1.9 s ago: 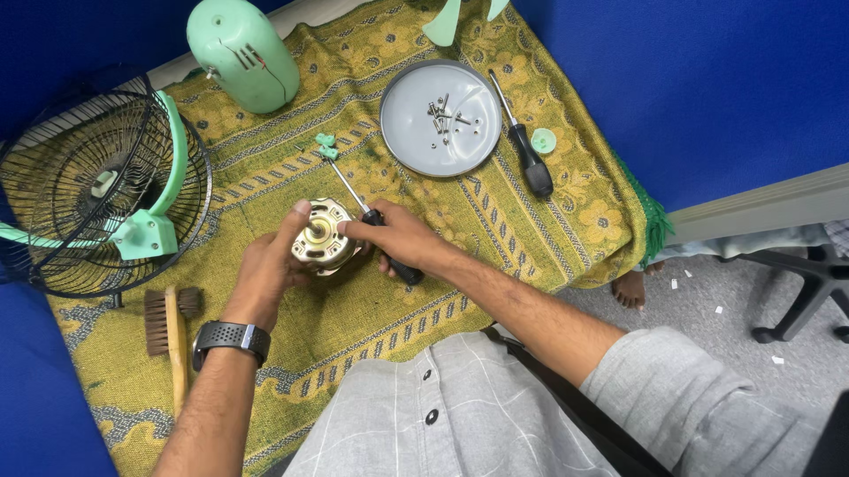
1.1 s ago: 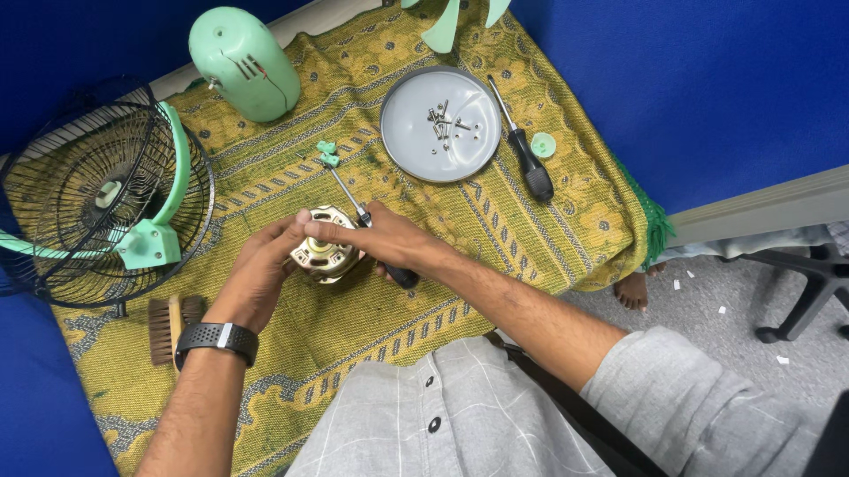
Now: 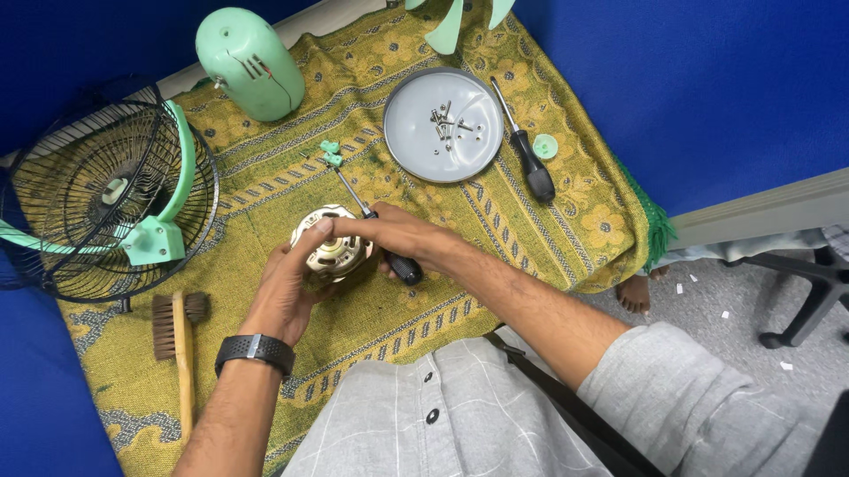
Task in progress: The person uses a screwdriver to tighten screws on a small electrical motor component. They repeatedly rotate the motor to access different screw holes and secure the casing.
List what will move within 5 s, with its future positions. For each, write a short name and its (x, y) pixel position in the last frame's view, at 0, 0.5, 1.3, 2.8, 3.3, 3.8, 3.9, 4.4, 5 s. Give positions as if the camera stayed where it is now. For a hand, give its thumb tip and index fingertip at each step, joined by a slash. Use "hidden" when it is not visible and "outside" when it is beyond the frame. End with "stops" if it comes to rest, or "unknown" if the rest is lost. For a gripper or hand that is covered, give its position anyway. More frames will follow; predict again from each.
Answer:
metal fan motor: (333, 244) (333, 241) (323, 166) (326, 187) (317, 197) (323, 216) (324, 216) (336, 237) (313, 216)
black-handled screwdriver: (373, 220) (374, 218) (382, 203) (388, 205) (371, 175) (371, 186) (371, 186) (373, 205) (386, 172)
left hand: (319, 230)/(311, 239) (329, 239)/(310, 232) (359, 196)/(275, 143) (348, 208)/(288, 163) (349, 223)/(294, 174) (348, 213)/(331, 191) (348, 215)/(337, 194) (326, 235)/(335, 224) (209, 236)/(312, 191)
right hand: (334, 223)/(366, 233) (339, 230)/(361, 229) (417, 142)/(346, 167) (424, 163)/(354, 171) (368, 191)/(347, 168) (357, 208)/(351, 184) (357, 207)/(350, 183) (340, 225)/(358, 205) (370, 189)/(364, 173)

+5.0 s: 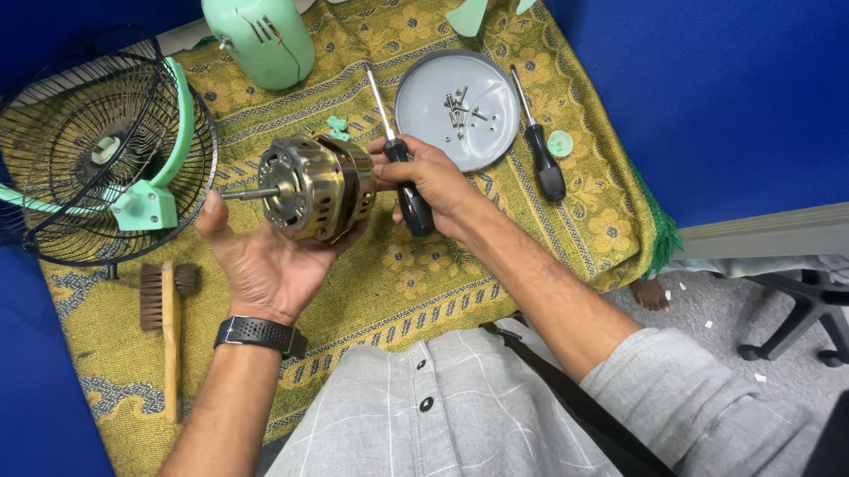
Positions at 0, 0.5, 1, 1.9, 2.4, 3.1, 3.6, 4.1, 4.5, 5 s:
metal fan motor: (317, 189) (315, 194) (335, 202) (322, 209) (309, 202) (335, 179) (351, 181) (351, 179) (353, 190) (347, 205)
black-handled screwdriver: (395, 148) (383, 159) (384, 170) (332, 168) (377, 125) (370, 237) (395, 240) (393, 230) (399, 192) (389, 197)
left hand: (209, 202)/(317, 162) (251, 196)/(308, 160) (312, 194)/(339, 183) (283, 184)/(312, 210) (263, 191)/(281, 194) (336, 198)/(288, 145) (358, 214)/(306, 138) (338, 213)/(311, 182) (315, 198)/(340, 192) (338, 196)/(341, 197)
right hand: (378, 165)/(371, 148) (352, 164)/(360, 169) (340, 205)/(363, 167) (323, 254)/(339, 162) (319, 166)/(358, 133) (386, 143)/(318, 192) (398, 152)/(346, 182) (391, 155)/(343, 171) (373, 192)/(372, 172) (364, 201)/(365, 185)

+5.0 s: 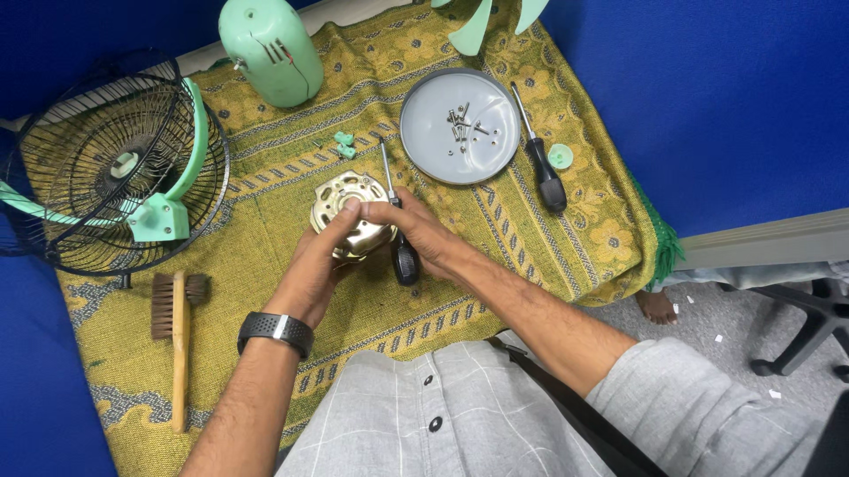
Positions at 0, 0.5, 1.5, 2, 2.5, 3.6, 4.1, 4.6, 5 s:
metal fan motor: (354, 216) (347, 219) (344, 221) (319, 227) (331, 226) (347, 222) stops
black-handled screwdriver: (395, 208) (397, 203) (388, 203) (378, 214) (387, 214) (393, 212) stops
left hand: (346, 207)/(349, 209) (330, 207)/(349, 202) (330, 212)/(330, 208) (299, 216)/(316, 209) (329, 214)/(340, 212) (353, 215)/(344, 202) (352, 212)/(341, 208) (348, 211)/(340, 201) (347, 213)/(346, 199)
right hand: (371, 212)/(372, 197) (377, 184)/(376, 203) (351, 220)/(370, 200) (355, 250)/(357, 215) (367, 244)/(367, 217) (372, 187)/(373, 226) (360, 214)/(368, 214) stops

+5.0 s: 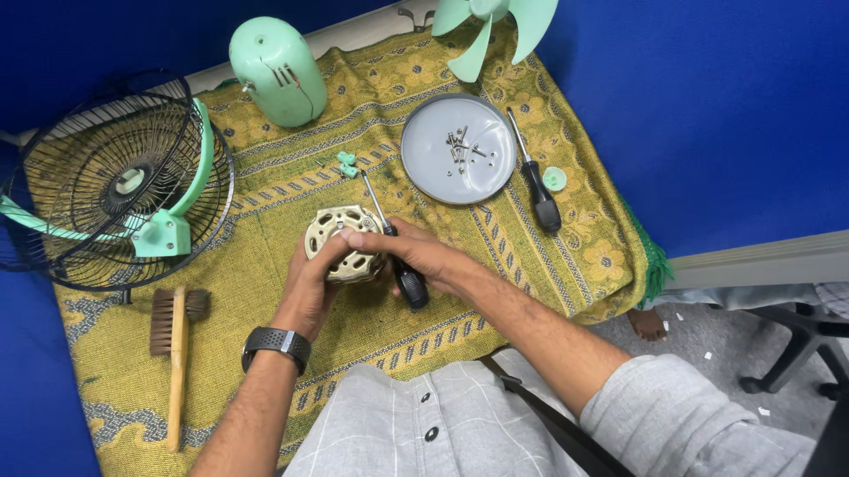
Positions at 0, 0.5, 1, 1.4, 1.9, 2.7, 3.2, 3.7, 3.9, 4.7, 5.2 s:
metal fan motor: (346, 244) (341, 235) (355, 224) (350, 226) (362, 225) (316, 187) (291, 195) (302, 205) (321, 226) (345, 245) (343, 237)
black-handled screwdriver: (390, 235) (389, 226) (405, 216) (399, 217) (411, 206) (415, 175) (420, 198) (452, 180) (492, 151) (454, 163) (459, 163)
left hand: (344, 233)/(343, 220) (332, 225)/(342, 220) (350, 215)/(351, 210) (343, 210)/(356, 212) (352, 214)/(366, 211) (306, 176)/(296, 174) (294, 185)/(260, 184) (314, 199)/(274, 200) (344, 222)/(287, 209) (336, 208)/(319, 218) (346, 228)/(293, 202)
right hand: (356, 238)/(363, 241) (352, 230)/(368, 245) (370, 218)/(382, 227) (367, 224)/(383, 220) (376, 216)/(389, 206) (417, 193)/(417, 171) (423, 218)/(412, 188) (454, 201)/(447, 185) (485, 162)/(485, 163) (465, 176)/(459, 160) (466, 176)/(463, 160)

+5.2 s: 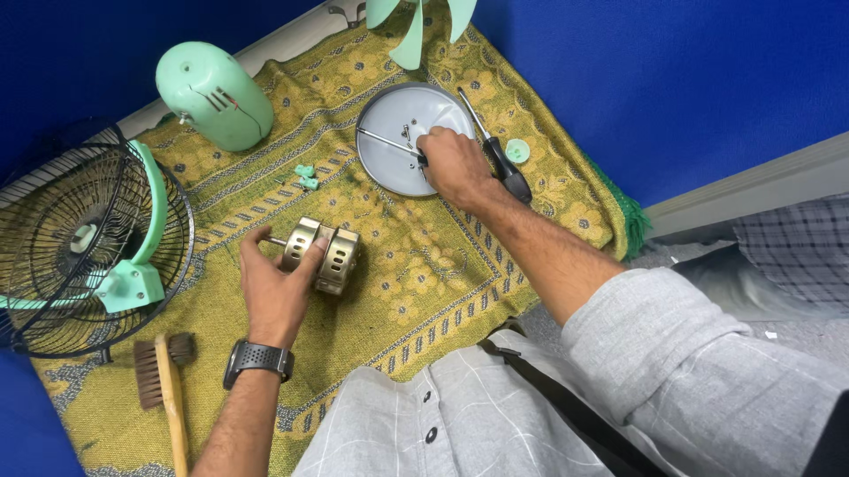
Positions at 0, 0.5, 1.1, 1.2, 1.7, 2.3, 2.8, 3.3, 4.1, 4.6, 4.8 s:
metal fan motor: (321, 256) (325, 253) (345, 261) (347, 259) (320, 243) (324, 260) (326, 260) (329, 259) stops
black-handled screwdriver: (422, 158) (407, 155) (391, 215) (393, 213) (390, 211) (372, 215) (371, 212) (374, 212) (377, 193) (356, 195) (367, 195)
small metal screw: hidden hidden (379, 241) (379, 241) (374, 243) hidden hidden hidden (357, 218) (338, 219) (348, 225)
left hand: (321, 247)/(264, 232) (319, 239)/(265, 236) (360, 258)/(282, 223) (366, 262)/(289, 224) (353, 256)/(285, 220) (329, 274)/(281, 226) (295, 269)/(296, 263) (296, 255)/(297, 251) (306, 242)/(313, 233) (304, 242)/(308, 231) (292, 259)/(304, 256)
right hand: (431, 169)/(425, 154) (403, 165)/(403, 152) (384, 234)/(380, 230) (385, 233)/(381, 228) (370, 233)/(378, 228) (352, 239)/(360, 235) (352, 241)/(361, 231) (356, 239)/(356, 232) (357, 210)/(357, 210) (337, 209)/(341, 214) (348, 207)/(352, 212)

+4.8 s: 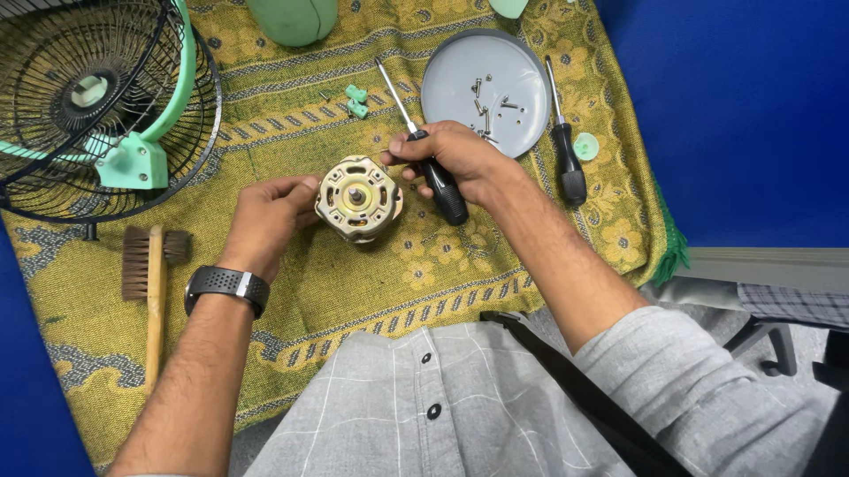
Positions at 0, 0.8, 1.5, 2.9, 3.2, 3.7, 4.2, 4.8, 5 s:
metal fan motor: (358, 199) (358, 192) (355, 197) (350, 202) (354, 202) (356, 213) (339, 200) (319, 184) (318, 176)
black-handled screwdriver: (417, 136) (431, 163) (434, 164) (420, 179) (413, 188) (412, 188) (412, 192) (415, 200) (420, 196)
small metal screw: (385, 163) (397, 180) hidden hidden hidden hidden hidden hidden hidden
left hand: (311, 180)/(322, 180) (315, 193)/(321, 190) (308, 200)/(317, 194) (322, 148)/(319, 135) (372, 178)/(361, 163) (387, 198)/(373, 170) (392, 175)/(383, 166) (398, 174)/(389, 163) (400, 180)/(389, 162)
right hand: (393, 143)/(393, 150) (405, 172)/(402, 179) (408, 174)/(406, 173) (394, 187)/(406, 195) (391, 183)/(392, 195) (390, 186)/(394, 197) (400, 176)/(397, 194) (405, 174)/(396, 190) (408, 174)/(404, 193)

